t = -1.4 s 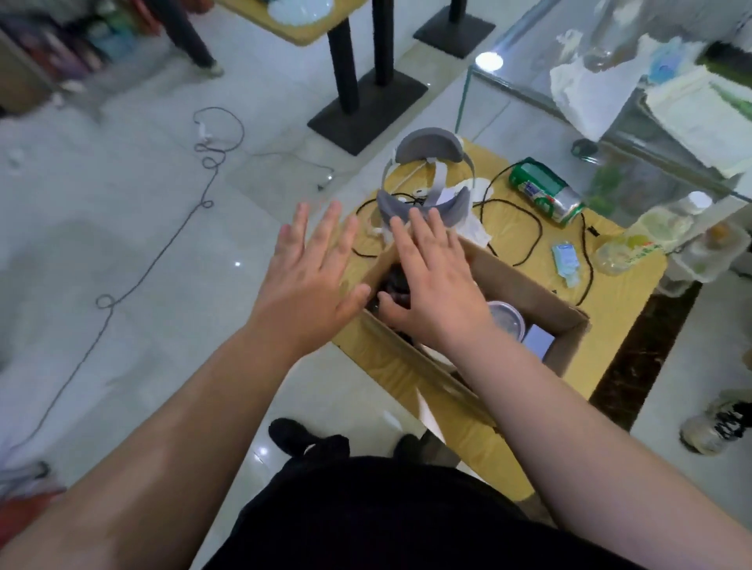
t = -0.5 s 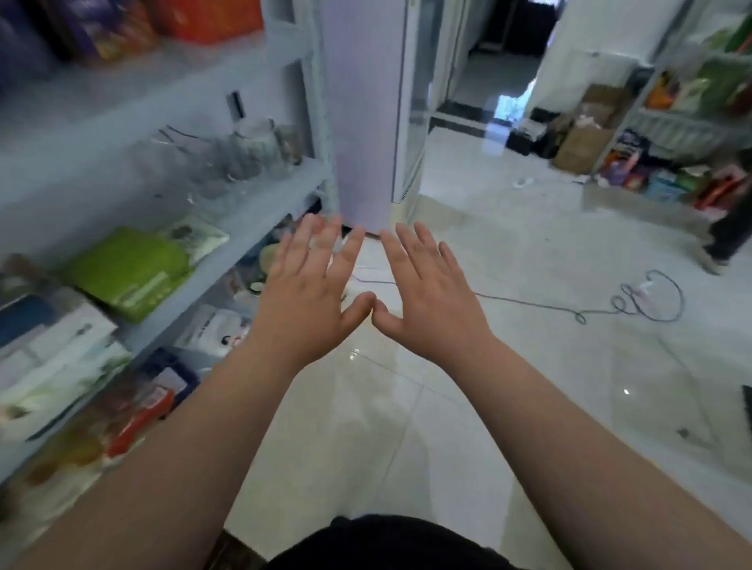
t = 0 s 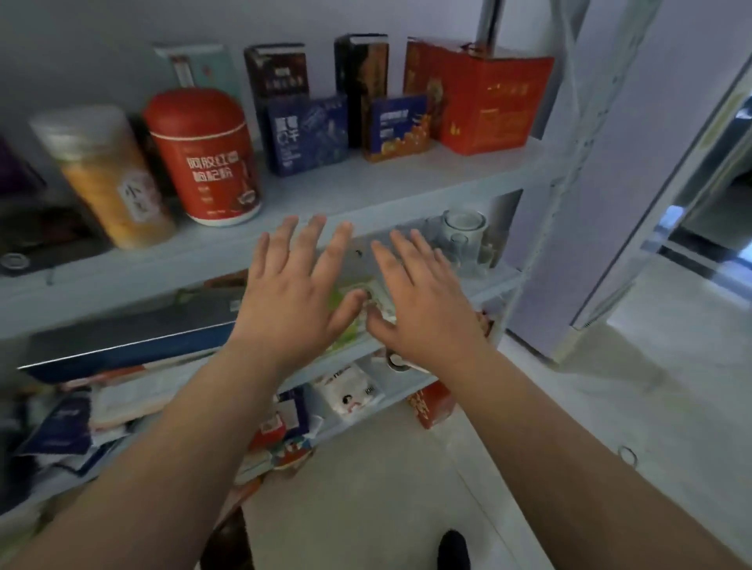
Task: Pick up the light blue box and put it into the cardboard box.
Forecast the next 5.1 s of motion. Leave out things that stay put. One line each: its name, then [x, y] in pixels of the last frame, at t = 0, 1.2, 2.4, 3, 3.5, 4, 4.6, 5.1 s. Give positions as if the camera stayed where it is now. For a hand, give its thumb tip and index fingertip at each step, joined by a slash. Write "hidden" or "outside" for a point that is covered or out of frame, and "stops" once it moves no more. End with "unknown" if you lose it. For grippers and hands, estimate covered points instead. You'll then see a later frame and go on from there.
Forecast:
light blue tea box: [202, 73] [202, 73] [222, 24] [356, 75] [324, 106] [321, 114] [322, 123] [333, 118]
left hand: [357, 288]/[336, 227] [339, 198]/[313, 192] [337, 184]/[309, 181] [326, 175]/[273, 150] [329, 130]/[307, 144] [308, 146]/[314, 144] [356, 152]/[325, 143] [314, 138]/[312, 146]
right hand: [370, 308]/[381, 247] [314, 140]/[303, 130] [251, 41]/outside [376, 72]/[384, 12] [361, 110]/[336, 127] [358, 128]/[340, 125] [355, 129]/[329, 128] [353, 139]/[345, 111]

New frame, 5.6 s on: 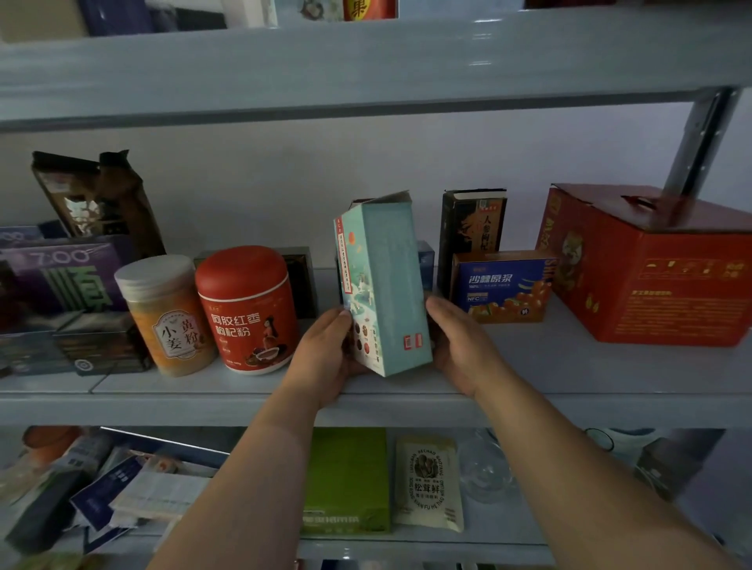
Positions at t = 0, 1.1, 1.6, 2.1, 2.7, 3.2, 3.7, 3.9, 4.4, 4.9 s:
light blue tea box: [383, 286] [401, 295] [407, 296] [412, 300] [415, 292] [457, 329] outside hidden hidden hidden
left hand: [350, 315]/[363, 314] [392, 331]/[369, 303] [385, 349]/[377, 309] [401, 336]/[376, 305] [403, 322]/[377, 310] [423, 374]/[421, 349] outside unknown
right hand: [423, 301]/[400, 297] [410, 317]/[429, 289] [459, 215]/[442, 234] [421, 333]/[428, 297] [440, 316]/[430, 296] [492, 361]/[479, 346] outside unknown

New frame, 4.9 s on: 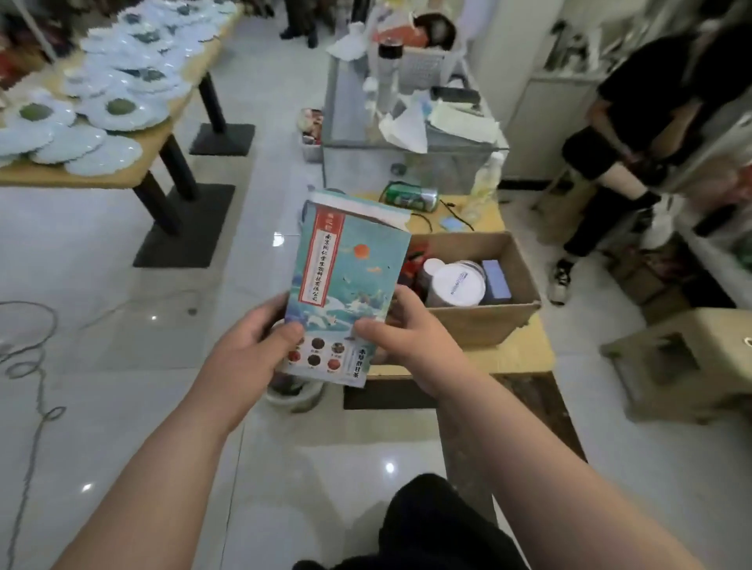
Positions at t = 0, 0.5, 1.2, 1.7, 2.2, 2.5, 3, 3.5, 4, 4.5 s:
light blue tea box: [344, 289] [573, 227] [549, 242] [521, 266] [532, 260] [541, 257] [539, 258] [540, 261] [524, 266] [532, 207]
left hand: [297, 322]/[300, 289] [454, 284]/[453, 255] [482, 300]/[468, 265] [476, 302]/[466, 263] [477, 302]/[463, 263] [473, 301]/[460, 266] [470, 301]/[458, 265] [476, 295]/[463, 261] [473, 302]/[462, 261] [476, 301]/[460, 272]
right hand: [352, 327]/[366, 295] [545, 255]/[569, 244] [541, 278]/[546, 243] [531, 297]/[518, 253] [542, 275]/[536, 232] [549, 266]/[548, 225] [555, 263]/[556, 224] [545, 268]/[540, 230] [533, 280]/[523, 235] [545, 213]/[545, 171]

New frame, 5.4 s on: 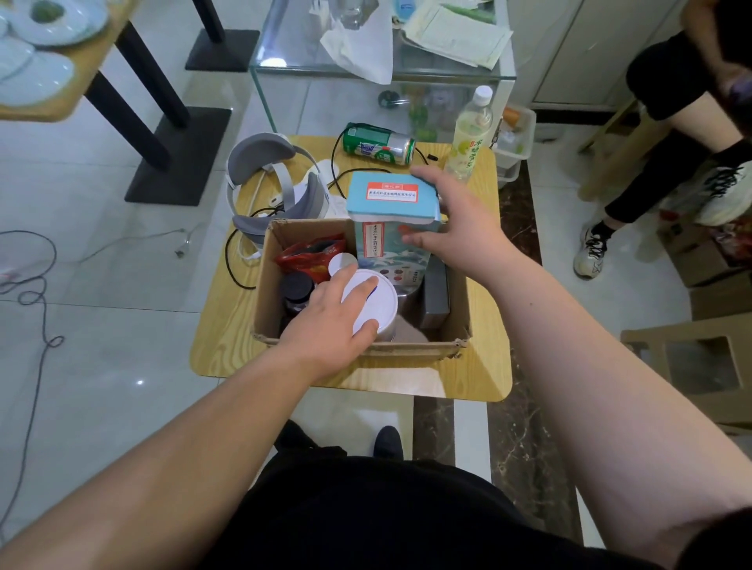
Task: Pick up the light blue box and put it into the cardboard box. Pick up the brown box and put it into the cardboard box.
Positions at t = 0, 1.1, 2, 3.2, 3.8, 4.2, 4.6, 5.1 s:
light blue tea box: [392, 229] [401, 217] hidden hidden hidden hidden hidden hidden
white lidded container: [368, 301] [355, 310] hidden hidden hidden hidden hidden hidden
left hand: [372, 317]/[370, 275] [317, 298]/[287, 237] unknown
right hand: [406, 241]/[411, 171] [356, 287]/[352, 218] unknown

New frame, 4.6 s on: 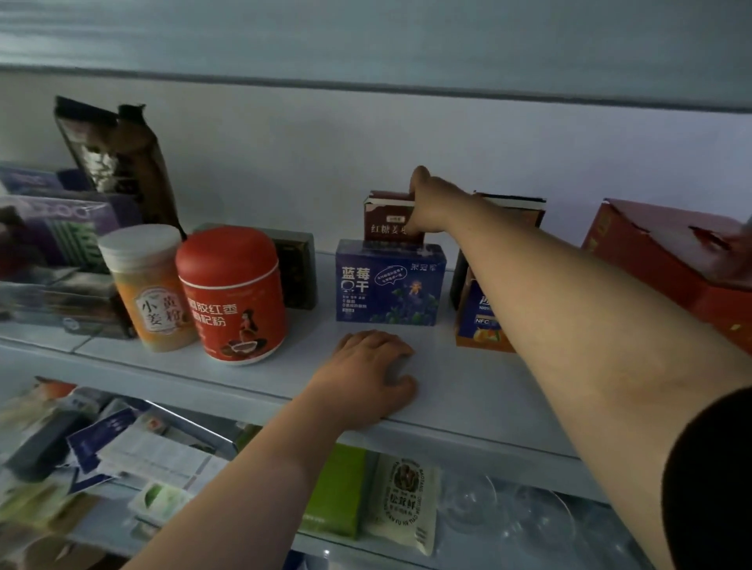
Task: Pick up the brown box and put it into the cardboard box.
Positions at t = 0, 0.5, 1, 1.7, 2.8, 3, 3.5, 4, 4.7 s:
brown tea box: [392, 221] [404, 189] [418, 217] [394, 293] [405, 308] [384, 312] [396, 311] [383, 307] [396, 319]
left hand: [413, 378]/[409, 345] [411, 372]/[409, 337] [360, 317]/[363, 310] [352, 297]/[371, 305] [369, 320]/[377, 315] [365, 312]/[385, 315] [349, 298]/[381, 308] [346, 301]/[386, 317] [353, 309]/[381, 325]
right hand: [410, 232]/[417, 185] [422, 209]/[426, 160] [457, 248]/[503, 170] [431, 316]/[420, 313] [430, 312]/[421, 296] [417, 328]/[411, 308] [412, 339]/[436, 291] [432, 330]/[420, 315] [426, 329]/[412, 315]

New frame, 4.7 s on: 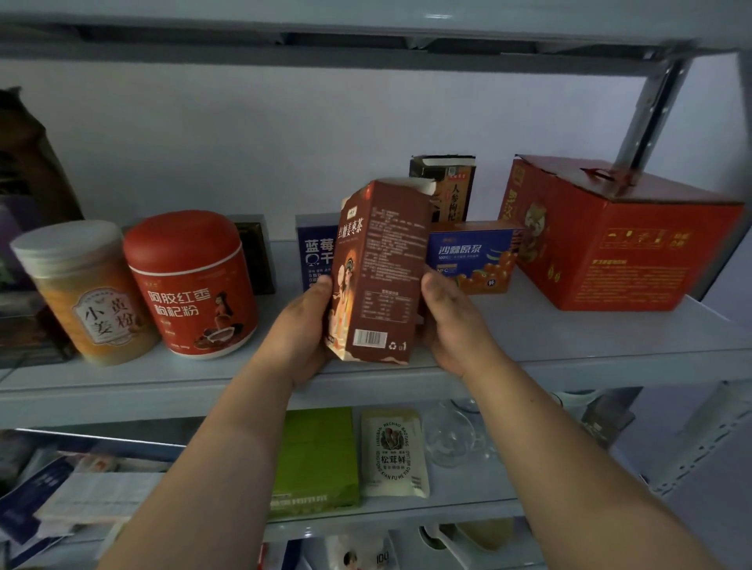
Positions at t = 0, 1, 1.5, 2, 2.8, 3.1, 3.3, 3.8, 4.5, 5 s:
brown tea box: [378, 273] [401, 283] [396, 279] [389, 270] outside hidden hidden hidden hidden hidden
left hand: [328, 277]/[356, 289] [374, 341]/[368, 275] [369, 321]/[369, 285] [364, 292]/[373, 289] outside unknown
right hand: [413, 271]/[389, 269] [440, 216]/[424, 222] [397, 304]/[402, 274] [406, 298]/[403, 274] outside unknown

